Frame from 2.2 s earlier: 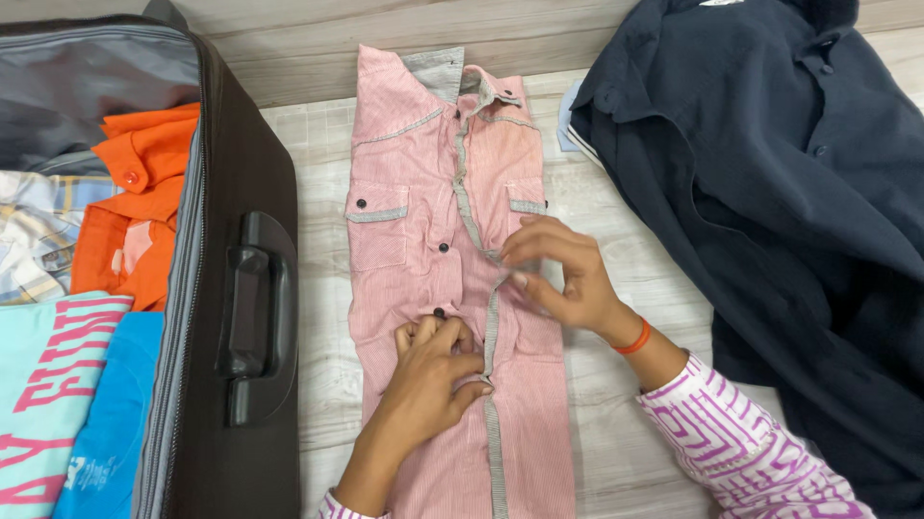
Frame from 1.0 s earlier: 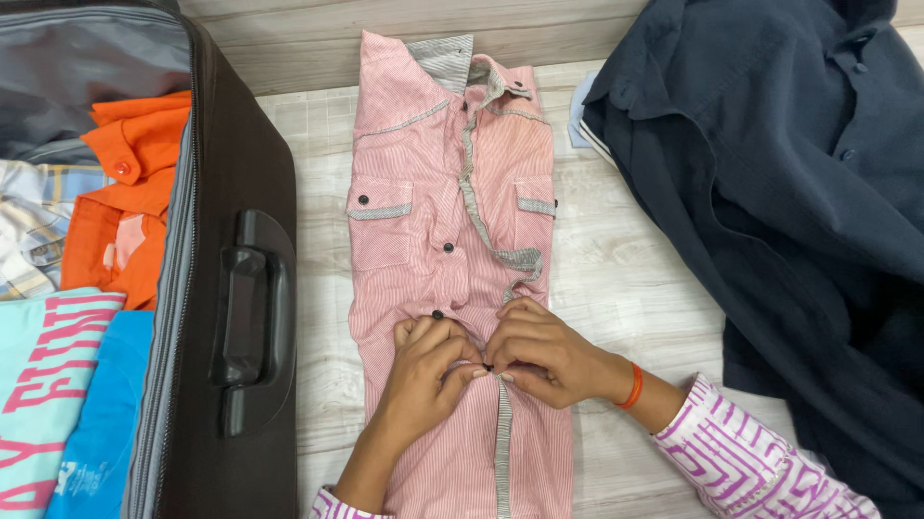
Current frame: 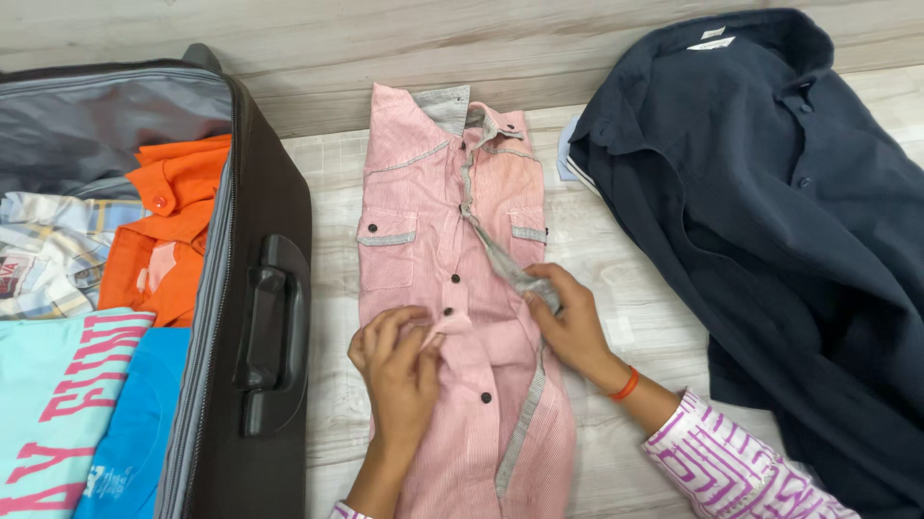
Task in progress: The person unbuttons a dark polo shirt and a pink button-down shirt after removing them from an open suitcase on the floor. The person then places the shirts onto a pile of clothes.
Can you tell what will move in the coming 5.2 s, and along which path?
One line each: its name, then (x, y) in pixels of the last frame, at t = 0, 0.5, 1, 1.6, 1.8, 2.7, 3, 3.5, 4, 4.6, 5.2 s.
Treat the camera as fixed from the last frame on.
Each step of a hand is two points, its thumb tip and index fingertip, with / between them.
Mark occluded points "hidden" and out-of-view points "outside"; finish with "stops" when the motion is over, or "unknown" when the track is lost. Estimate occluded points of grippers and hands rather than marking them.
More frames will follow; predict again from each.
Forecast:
pink button-down shirt: (462, 317) (496, 313) (493, 315) (557, 204) (541, 275) (535, 244) (535, 247) (536, 279) (515, 276) (500, 262) (506, 278)
left hand: (436, 340)/(433, 329) (603, 425)/(634, 396) (424, 166)/(446, 212) outside (499, 102)/(490, 94) (391, 123)/(394, 81) (302, 63)/(297, 58) (427, 175)/(362, 127) (390, 178)/(375, 173) (392, 174)/(374, 175) (369, 175)/(363, 173)
right hand: (531, 296)/(529, 272) (555, 324)/(543, 252) (525, 427)/(522, 334) (718, 278)/(693, 278) (701, 308)/(692, 262) (559, 416)/(562, 406) (744, 354)/(747, 356) (624, 395)/(643, 315) (590, 377)/(603, 352) (571, 404)/(584, 336) (609, 371)/(597, 351)

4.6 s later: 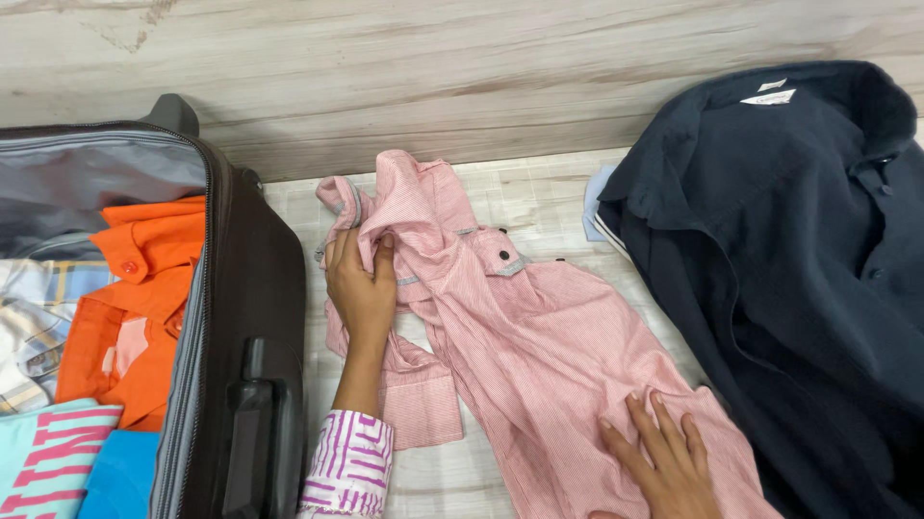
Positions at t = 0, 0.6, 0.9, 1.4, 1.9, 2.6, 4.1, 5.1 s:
pink button-down shirt: (513, 339) (518, 356) (571, 372) outside outside outside outside (852, 330)
left hand: (392, 235)/(372, 232) (366, 230)/(360, 226) (407, 157)/(401, 133) outside (669, 268)/(627, 164) outside (896, 276)/(882, 184) (764, 200)/(707, 135)
right hand: (588, 504)/(605, 425) (632, 469)/(619, 444) (786, 441)/(730, 401) outside outside outside outside outside

